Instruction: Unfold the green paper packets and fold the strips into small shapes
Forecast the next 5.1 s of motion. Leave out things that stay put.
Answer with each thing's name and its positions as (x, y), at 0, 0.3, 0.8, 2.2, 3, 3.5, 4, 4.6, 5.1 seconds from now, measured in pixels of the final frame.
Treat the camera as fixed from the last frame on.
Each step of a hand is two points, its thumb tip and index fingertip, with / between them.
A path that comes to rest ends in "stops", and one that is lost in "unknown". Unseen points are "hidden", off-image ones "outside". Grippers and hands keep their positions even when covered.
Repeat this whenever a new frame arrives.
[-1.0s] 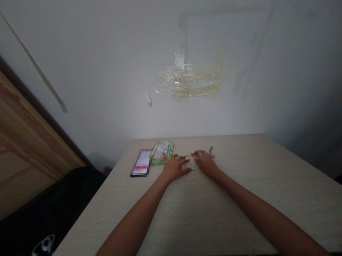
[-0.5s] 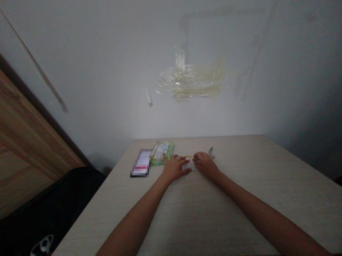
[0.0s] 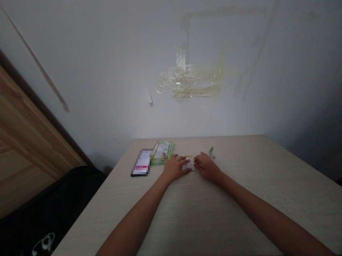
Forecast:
right hand: (197, 165)/(195, 165) (197, 167)/(195, 167) (196, 170)/(196, 169) (197, 158)/(194, 156) (197, 163)/(192, 160) stops

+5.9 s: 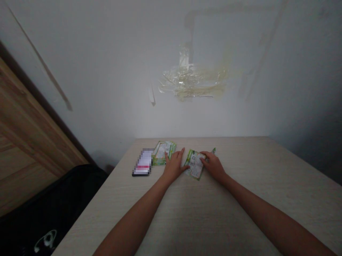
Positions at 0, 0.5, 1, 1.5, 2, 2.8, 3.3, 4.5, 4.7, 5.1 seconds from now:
left hand: (188, 165)/(184, 148) (187, 164)/(188, 161) (193, 174)/(192, 160) (194, 173)/(192, 162) (192, 170)/(192, 163) (191, 167)/(189, 161) (190, 164)/(188, 157) (188, 163)/(190, 163) stops
right hand: (202, 158)/(199, 153) (200, 164)/(193, 162) (198, 165)/(195, 163) (197, 166)/(193, 162) (197, 165)/(193, 163) (197, 163)/(197, 159) (196, 161)/(196, 155) (195, 165)/(194, 163) stops

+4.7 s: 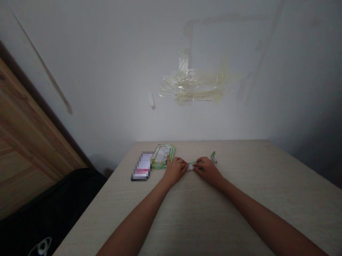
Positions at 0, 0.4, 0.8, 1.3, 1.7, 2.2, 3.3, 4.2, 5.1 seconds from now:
left hand: (188, 167)/(190, 167) (188, 166)/(190, 166) (189, 168)/(190, 168) (192, 173)/(194, 172) (189, 170)/(191, 169) stops

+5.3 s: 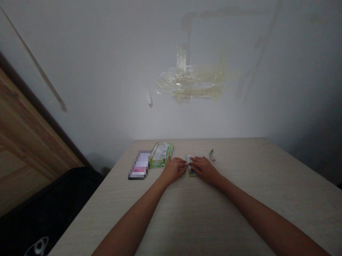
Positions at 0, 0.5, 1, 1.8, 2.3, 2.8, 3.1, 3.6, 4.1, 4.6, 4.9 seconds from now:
right hand: (192, 169)/(188, 165) (192, 169)/(188, 165) (191, 169)/(187, 165) (192, 168)/(189, 159) (193, 165)/(192, 166) (195, 165)/(194, 166) (195, 166)/(194, 168) (195, 166)/(193, 167) (197, 163)/(195, 160) (197, 162)/(199, 162) (196, 159)/(198, 159)

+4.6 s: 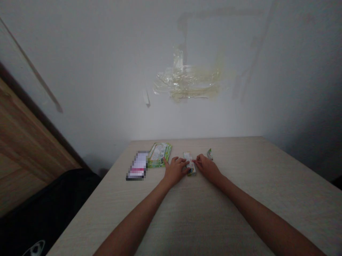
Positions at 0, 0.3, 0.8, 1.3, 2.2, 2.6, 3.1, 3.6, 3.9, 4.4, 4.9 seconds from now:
left hand: (189, 169)/(190, 162) (189, 169)/(190, 162) (189, 168)/(190, 163) (189, 170)/(191, 164) (189, 169)/(190, 164) (189, 169)/(190, 164) (186, 164)/(186, 159) stops
right hand: (196, 161)/(197, 162) (195, 159)/(197, 159) (195, 160)/(195, 158) (195, 160)/(196, 159) (195, 163)/(194, 160) (198, 166)/(195, 165) (196, 163)/(193, 162) (194, 162)/(190, 160) (194, 163)/(190, 162) (196, 168)/(191, 166) (197, 168)/(191, 163)

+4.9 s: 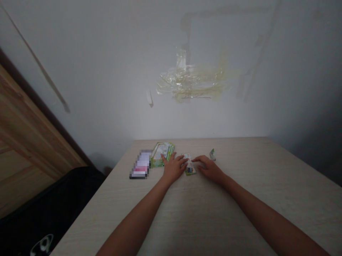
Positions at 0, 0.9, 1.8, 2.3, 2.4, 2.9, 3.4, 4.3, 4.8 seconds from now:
green and white paper leaflet: (190, 165) (190, 163) (193, 159) (193, 163) (193, 165) (192, 174) stops
left hand: (187, 164)/(189, 160) (191, 170)/(192, 164) (188, 159)/(188, 158) (190, 160)/(189, 159) (191, 160)/(190, 160) (189, 161)/(189, 161) stops
right hand: (199, 168)/(194, 163) (198, 163)/(195, 163) (197, 160)/(197, 160) (198, 157)/(198, 158) (198, 157)/(198, 158) (196, 160)/(196, 162) stops

